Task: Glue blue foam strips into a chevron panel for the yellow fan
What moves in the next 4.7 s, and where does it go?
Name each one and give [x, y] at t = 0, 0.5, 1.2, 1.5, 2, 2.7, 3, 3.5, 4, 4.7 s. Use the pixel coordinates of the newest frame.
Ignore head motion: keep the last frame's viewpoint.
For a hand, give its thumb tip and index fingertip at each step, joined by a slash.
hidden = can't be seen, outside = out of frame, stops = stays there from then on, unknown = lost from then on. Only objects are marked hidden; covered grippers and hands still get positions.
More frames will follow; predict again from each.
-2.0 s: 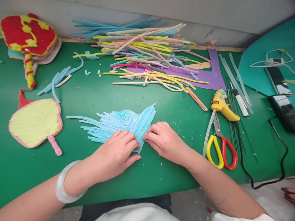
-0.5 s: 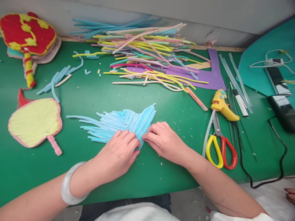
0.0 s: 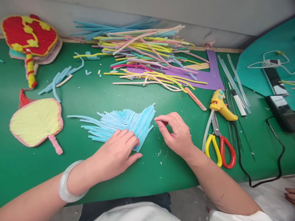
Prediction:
left hand: [139, 153]/[135, 149] [138, 149]/[135, 150] [138, 148]/[135, 150] [137, 148]/[134, 150] [137, 147]/[135, 150] [137, 147]/[146, 137] stops
right hand: [158, 122]/[154, 122] [155, 127]/[150, 127] [152, 126]/[148, 128] [152, 125]/[148, 128] [152, 126]/[147, 127] [153, 126]/[147, 127] [153, 126]/[147, 127] [150, 129]/[148, 128] stops

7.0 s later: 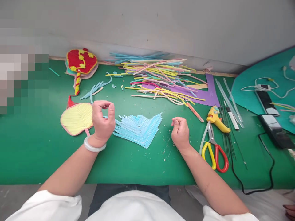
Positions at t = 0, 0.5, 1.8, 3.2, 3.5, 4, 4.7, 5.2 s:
single blue strip: [91, 95] [91, 95] [133, 127] [150, 156] [137, 167] [131, 154] [127, 141] [128, 141]
left hand: [112, 106]/[111, 106] [124, 113]/[125, 114] [129, 134]/[127, 137] [143, 156]/[144, 157] [127, 162]/[129, 167] [117, 150]/[121, 153] [114, 139]/[119, 134] [129, 157]/[137, 146]
right hand: [176, 121]/[173, 121] [171, 123]/[170, 130] [190, 107]/[181, 107] [160, 160]/[154, 160] [146, 166]/[143, 169] [143, 156]/[140, 159] [142, 148]/[139, 149] [145, 149]/[143, 148]

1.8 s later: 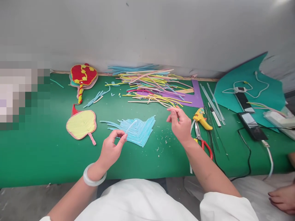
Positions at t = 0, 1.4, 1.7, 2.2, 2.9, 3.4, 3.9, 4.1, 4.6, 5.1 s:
single blue strip: [130, 128] [145, 152] [135, 162] [129, 152] [125, 142] [127, 142] stops
left hand: [126, 134]/[125, 137] [139, 152]/[140, 153] [127, 158]/[128, 162] [117, 149]/[121, 152] [114, 140]/[118, 136] [128, 155]/[134, 145] [132, 156]/[137, 145] stops
right hand: [172, 110]/[167, 110] [153, 154]/[149, 154] [142, 161]/[140, 164] [140, 153]/[137, 156] [138, 147]/[136, 148] [141, 147]/[140, 146] [148, 146]/[146, 145] stops

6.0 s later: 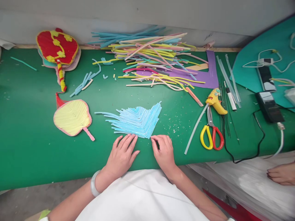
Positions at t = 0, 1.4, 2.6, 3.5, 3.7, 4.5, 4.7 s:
left hand: [137, 149]/[138, 137] [137, 149]/[139, 136] [137, 149]/[139, 138] [139, 151]/[140, 138] [138, 151]/[140, 138] [133, 150]/[137, 142] [115, 144]/[116, 140]

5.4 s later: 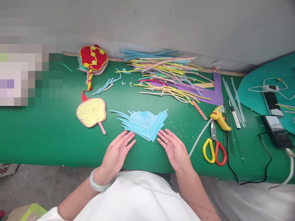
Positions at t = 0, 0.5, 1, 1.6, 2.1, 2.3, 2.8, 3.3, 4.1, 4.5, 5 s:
blue chevron panel: [145, 124] [146, 124] [143, 125] [153, 120] [179, 114] [181, 112] [152, 121] [152, 121] [152, 123] stops
yellow fan with pink trim: [91, 112] [91, 112] [91, 112] [91, 112] [141, 118] [153, 125] [155, 133] stops
single blue strip: [138, 134] [138, 134] [138, 134] [138, 134] [138, 134] [138, 134] [135, 133] [126, 140] [118, 134] stops
left hand: [126, 135]/[128, 130] [128, 133]/[130, 129] [130, 130]/[132, 129] [102, 127]/[98, 129] [140, 139]/[137, 142] [150, 143]/[147, 146] [127, 133]/[129, 133] [123, 134]/[126, 129] [148, 140]/[156, 134] [149, 140]/[156, 133] [148, 137]/[156, 129]
right hand: [167, 134]/[166, 129] [158, 129]/[158, 131] [148, 130]/[150, 131] [158, 125]/[158, 129] [184, 122]/[181, 129] [185, 121]/[182, 128] [158, 127]/[160, 130] [158, 128]/[162, 132] [165, 127]/[169, 128] [170, 125]/[172, 126] [182, 129]/[177, 129]

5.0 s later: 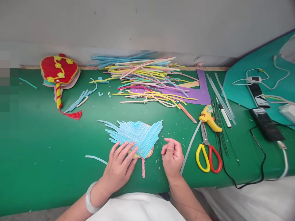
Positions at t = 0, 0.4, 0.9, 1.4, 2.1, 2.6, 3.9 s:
blue chevron panel: [137, 137] [138, 135] [142, 133] [141, 136] [142, 138] stops
left hand: [132, 157]/[138, 148] [136, 142]/[139, 128] [135, 130]/[141, 119] [130, 129]/[138, 119] [134, 125]/[143, 117] [136, 124]/[146, 116] [141, 125]/[150, 120]
right hand: [169, 143]/[165, 141] [145, 155]/[140, 148] [144, 154]/[140, 151] [148, 158]/[147, 156] [148, 158]/[146, 155] [148, 158]/[146, 154] [149, 156]/[145, 154]

